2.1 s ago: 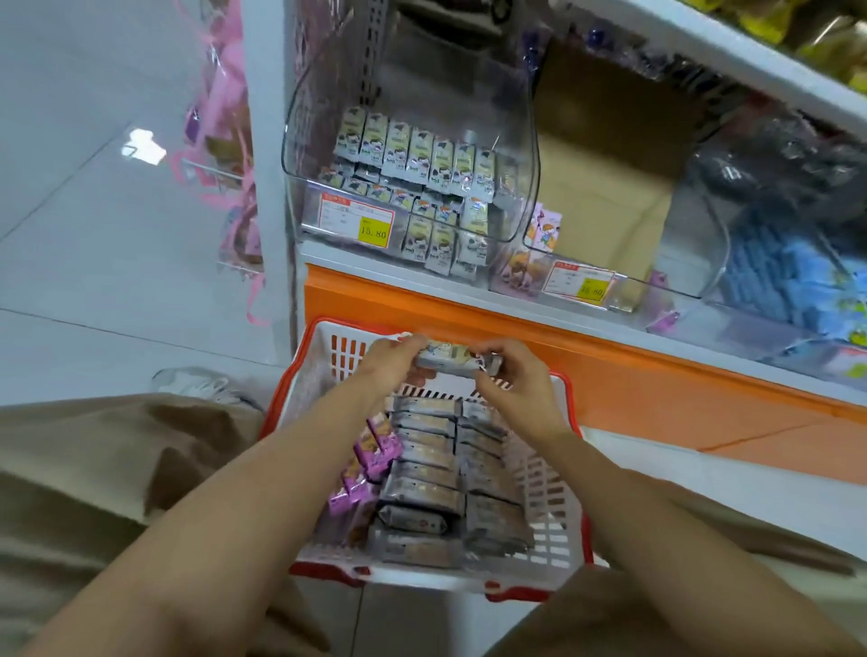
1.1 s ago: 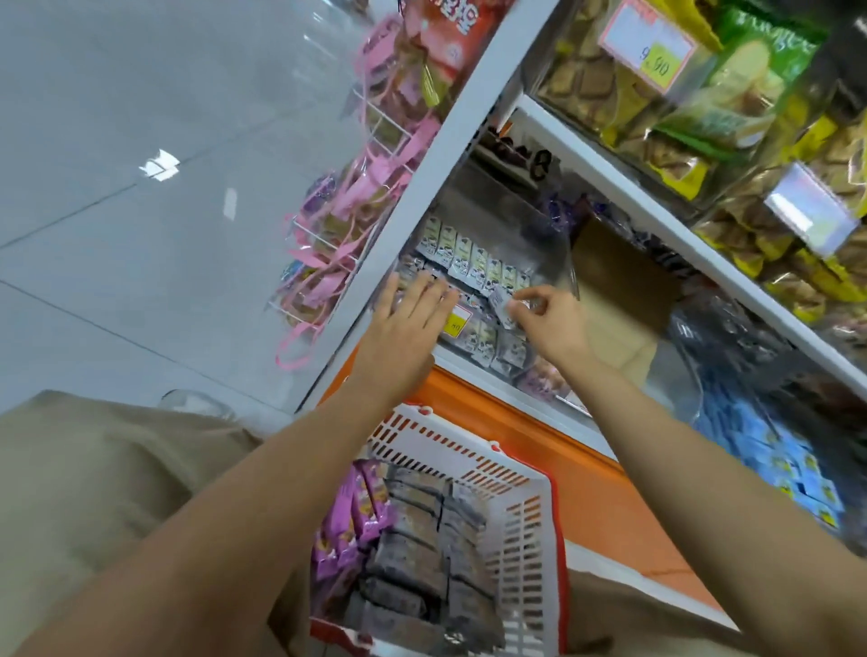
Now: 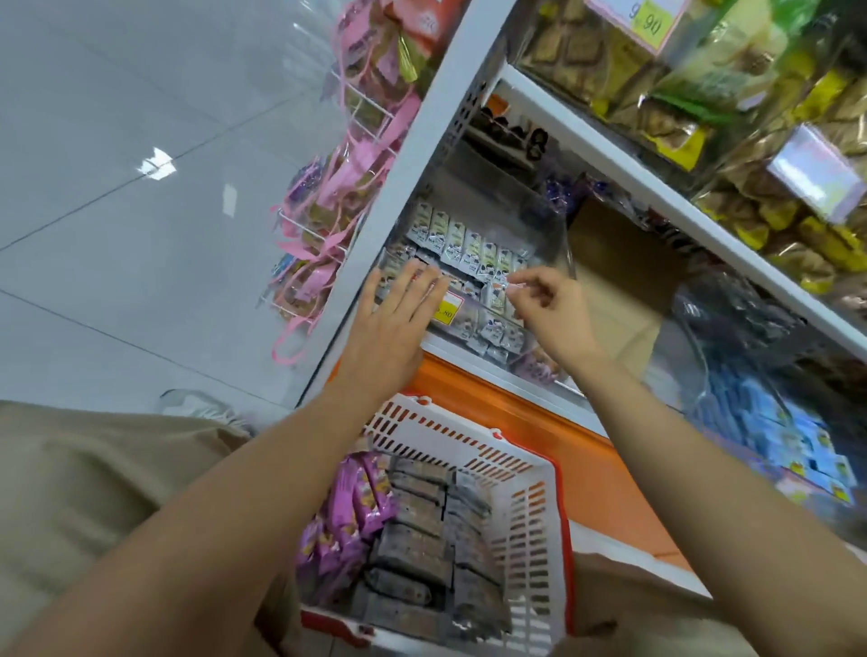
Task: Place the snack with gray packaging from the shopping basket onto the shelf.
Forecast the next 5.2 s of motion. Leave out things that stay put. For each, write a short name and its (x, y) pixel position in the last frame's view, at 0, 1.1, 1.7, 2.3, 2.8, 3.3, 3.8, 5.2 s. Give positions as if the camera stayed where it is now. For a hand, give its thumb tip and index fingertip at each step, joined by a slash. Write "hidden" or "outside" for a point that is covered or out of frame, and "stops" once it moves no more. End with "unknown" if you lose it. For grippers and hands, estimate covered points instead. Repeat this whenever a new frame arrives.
gray snack packet: hidden hidden (471, 471) (489, 401) (490, 279) (473, 287) (480, 291) (474, 300)
left hand: (406, 336)/(439, 271) (422, 446)/(440, 399) (448, 420)/(436, 421) (497, 371)/(486, 356) (411, 335)/(438, 274) (399, 320)/(437, 274) (395, 334)/(437, 273) (409, 444)/(425, 401)
right hand: (509, 288)/(506, 280) (467, 548)/(466, 538) (500, 460)/(498, 438) (513, 425)/(518, 414) (501, 282)/(503, 276) (474, 293)/(481, 292) (485, 282)/(490, 285) (470, 499)/(470, 467)

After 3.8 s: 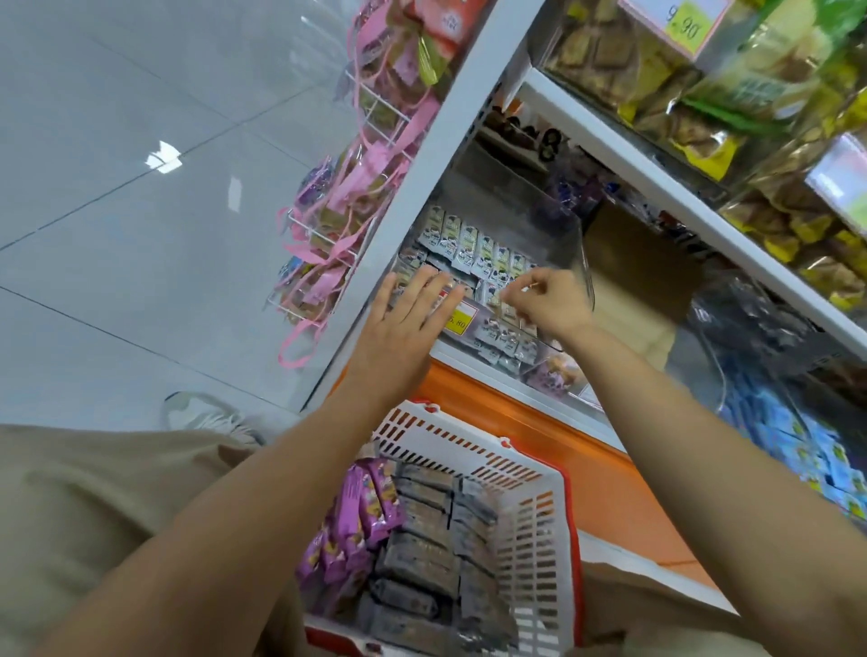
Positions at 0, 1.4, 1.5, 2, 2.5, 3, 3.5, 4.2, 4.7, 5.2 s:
gray snack packet: hidden hidden hidden (482, 478) (482, 429) (512, 320) (469, 285) (470, 287) (473, 295) (473, 295)
left hand: (406, 343)/(451, 282) (416, 452)/(434, 408) (414, 454)/(431, 410) (430, 448)/(444, 407) (462, 397)/(457, 410) (451, 324)/(456, 284) (403, 332)/(438, 276) (400, 336)/(439, 276) (464, 418)/(480, 377) (426, 450)/(441, 395)
right hand: (499, 292)/(505, 295) (477, 508)/(477, 475) (478, 510)/(476, 474) (475, 478)/(482, 454) (495, 441)/(506, 430) (534, 338)/(536, 319) (474, 277)/(478, 281) (485, 277)/(477, 282) (507, 405)/(498, 398) (459, 516)/(454, 512)

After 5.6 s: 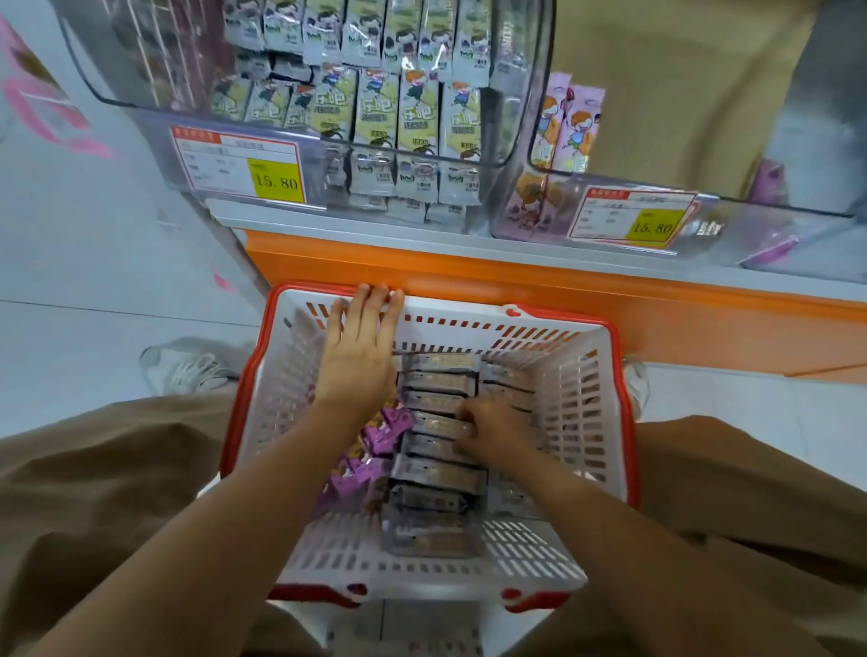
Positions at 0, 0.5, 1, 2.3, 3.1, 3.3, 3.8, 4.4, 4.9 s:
gray snack packet: hidden (448, 379) (411, 315) (283, 104) (290, 95) stops
gray snack packet: hidden hidden hidden hidden hidden hidden hidden (494, 388) (438, 351)
left hand: (390, 352)/(390, 287) (426, 375)/(439, 322) (415, 343)/(432, 331) (193, 236)/(178, 114) (345, 333)/(346, 280) (378, 357)/(391, 288) (410, 355)/(407, 288) (403, 354)/(409, 287) (393, 324)/(405, 316)
right hand: (459, 438)/(463, 426) (461, 382)/(469, 352) (418, 380)/(438, 343) (280, 96)/(292, 104) (425, 312)/(415, 306) (479, 374)/(474, 364) (494, 429)/(492, 427) (488, 391)/(484, 377) (453, 381)/(459, 364)

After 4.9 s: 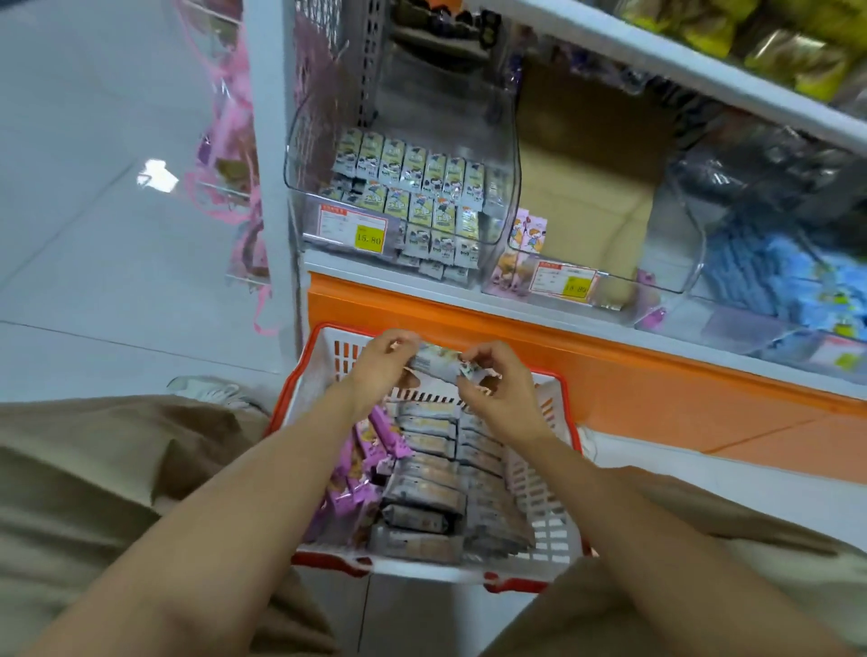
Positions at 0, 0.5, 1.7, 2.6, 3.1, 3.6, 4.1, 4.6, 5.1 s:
gray snack packet: (444, 363) (404, 286) (343, 189) stops
gray snack packet: hidden hidden hidden hidden hidden (442, 406) (441, 327) (403, 195) (332, 182)
left hand: (415, 343)/(422, 340) (363, 273)/(363, 248) (306, 285)/(321, 207) (390, 361)/(401, 322) (394, 382)/(393, 333) (423, 392)/(429, 377) (436, 343)/(446, 360) (323, 272)/(317, 207) (296, 282)/(303, 200)
right hand: (457, 376)/(463, 361) (423, 307)/(425, 291) (337, 186)/(348, 196) (445, 398)/(439, 387) (444, 507)/(447, 483) (453, 411)/(455, 392) (439, 354)/(459, 336) (411, 217)/(422, 199) (315, 163)/(327, 165)

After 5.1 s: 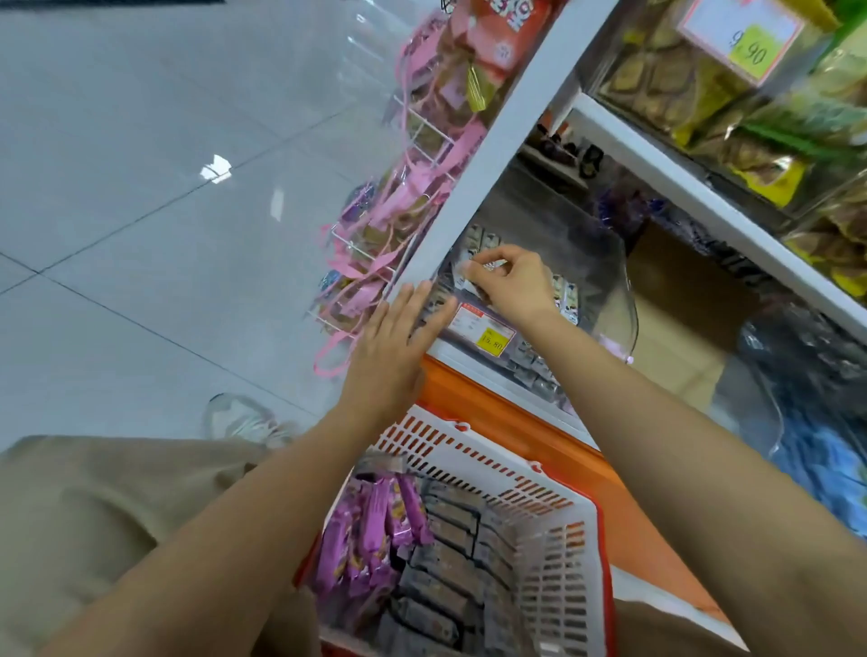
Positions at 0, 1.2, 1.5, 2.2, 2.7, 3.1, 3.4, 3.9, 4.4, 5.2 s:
gray snack packet: hidden hidden hidden hidden (485, 510) (533, 461) (544, 434) (582, 326) (575, 295) (573, 287)
left hand: (404, 356)/(447, 292) (474, 434)/(493, 399) (470, 470)/(496, 422) (453, 474)/(474, 424) (473, 488)/(484, 459) (520, 458)/(526, 481) (526, 441)/(534, 461) (487, 354)/(514, 315) (447, 340)/(495, 301) (452, 329)/(496, 301)
right hand: (464, 260)/(471, 263) (549, 429)/(536, 421) (515, 524)/(509, 511) (461, 590)/(463, 568) (499, 511)/(509, 497) (543, 471)/(570, 450) (532, 463)/(574, 439) (587, 348)/(600, 328) (578, 290)/(585, 297) (575, 285)/(583, 298)

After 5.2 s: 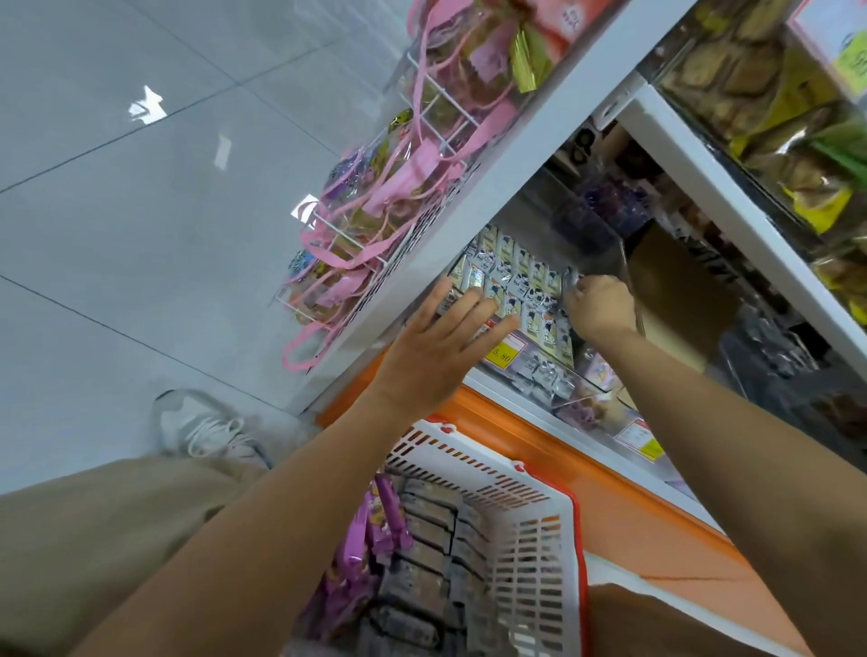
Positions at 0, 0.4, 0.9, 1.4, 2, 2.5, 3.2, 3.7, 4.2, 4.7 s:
gray snack packet: hidden hidden hidden hidden (524, 512) (588, 502) (611, 317) (564, 280) (570, 281) (611, 311)
left hand: (454, 336)/(504, 307) (454, 364)/(507, 306) (459, 474)/(494, 431) (446, 485)/(465, 429) (482, 476)/(467, 468) (556, 452)/(548, 472) (490, 369)/(525, 316) (465, 354)/(514, 317) (471, 354)/(515, 318) (482, 415)/(527, 371)
right hand: (575, 285)/(581, 299) (578, 320)/(567, 308) (551, 470)/(541, 457) (474, 653)/(467, 606) (544, 530)/(545, 503) (581, 520)/(590, 501) (614, 330)/(619, 328) (567, 280)/(567, 282) (567, 287)/(570, 282) (582, 394)/(573, 384)

